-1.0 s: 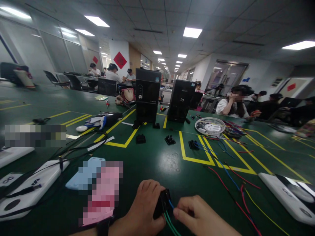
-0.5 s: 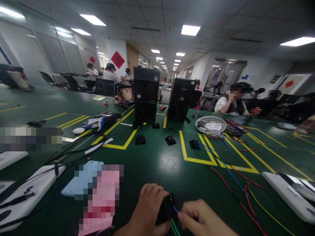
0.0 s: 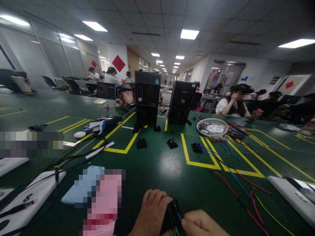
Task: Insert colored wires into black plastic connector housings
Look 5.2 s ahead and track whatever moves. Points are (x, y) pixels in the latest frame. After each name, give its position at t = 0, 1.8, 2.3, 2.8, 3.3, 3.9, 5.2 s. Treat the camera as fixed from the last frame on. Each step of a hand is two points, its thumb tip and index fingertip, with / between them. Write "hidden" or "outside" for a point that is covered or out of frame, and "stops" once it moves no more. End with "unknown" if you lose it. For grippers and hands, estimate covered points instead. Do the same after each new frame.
short blue wire: (180, 217) hidden hidden (182, 224) (181, 226) (181, 225) (179, 223)

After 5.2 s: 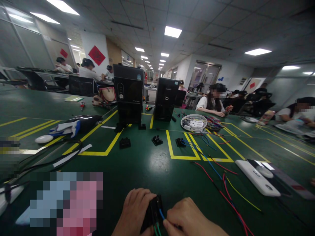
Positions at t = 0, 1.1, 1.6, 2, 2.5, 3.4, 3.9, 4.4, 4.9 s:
short blue wire: (162, 215) (163, 218) (164, 218) (162, 214) (162, 213) (164, 213) (163, 217) (161, 221) (198, 182)
right hand: (167, 223)/(176, 232) (168, 225)/(176, 232) (170, 226)/(176, 235) (166, 223)/(176, 233) (165, 221)/(177, 231) (170, 221)/(180, 228) (170, 228)/(180, 233) (166, 231)/outside (196, 185)/(189, 193)

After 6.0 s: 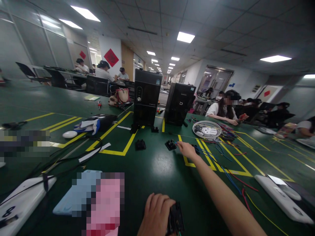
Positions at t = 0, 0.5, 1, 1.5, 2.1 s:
left hand: (170, 234)/(175, 204) (173, 232)/(176, 204) (180, 235)/(176, 204) (181, 235)/(176, 204) (177, 231)/(176, 203)
right hand: (176, 146)/(177, 144) (176, 146)/(177, 144) (175, 145)/(176, 140) (174, 143)/(174, 139) (173, 142)/(172, 138)

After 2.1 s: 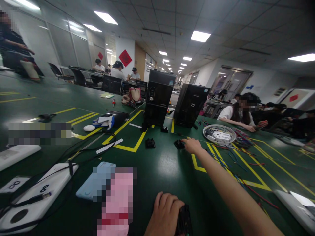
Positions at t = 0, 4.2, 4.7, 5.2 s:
left hand: (184, 234)/(184, 206) (184, 231)/(186, 212) stops

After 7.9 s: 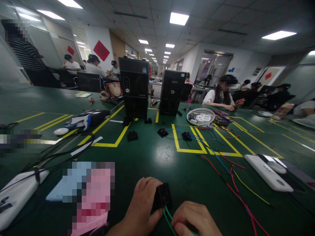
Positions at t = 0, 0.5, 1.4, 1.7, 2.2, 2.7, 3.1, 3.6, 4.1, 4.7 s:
green wire: (171, 217) (167, 209) (167, 210) (167, 210) (167, 213) (192, 216) (188, 224) (168, 220) (167, 218) (171, 223)
left hand: (160, 207)/(164, 187) (155, 208)/(164, 187) (155, 210)/(164, 188) (157, 208)/(164, 188) (156, 208)/(164, 188) (159, 207)/(164, 188) (157, 208)/(164, 188) (156, 209)/(162, 188) (154, 208)/(162, 187) (153, 210)/(164, 187)
right hand: (177, 227)/(175, 230) (176, 234)/(164, 220) (180, 227)/(168, 217) (176, 217)/(167, 221) (175, 217)/(167, 221) (179, 204)/(171, 220) (175, 217)/(172, 235) outside/(166, 231) (176, 231)/(168, 232) (176, 232)/outside

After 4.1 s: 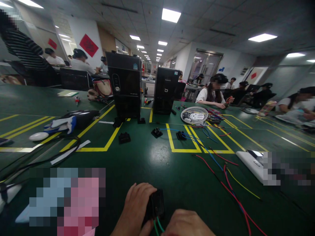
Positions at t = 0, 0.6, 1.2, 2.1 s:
green wire: (162, 227) (166, 232) (169, 231) (169, 231)

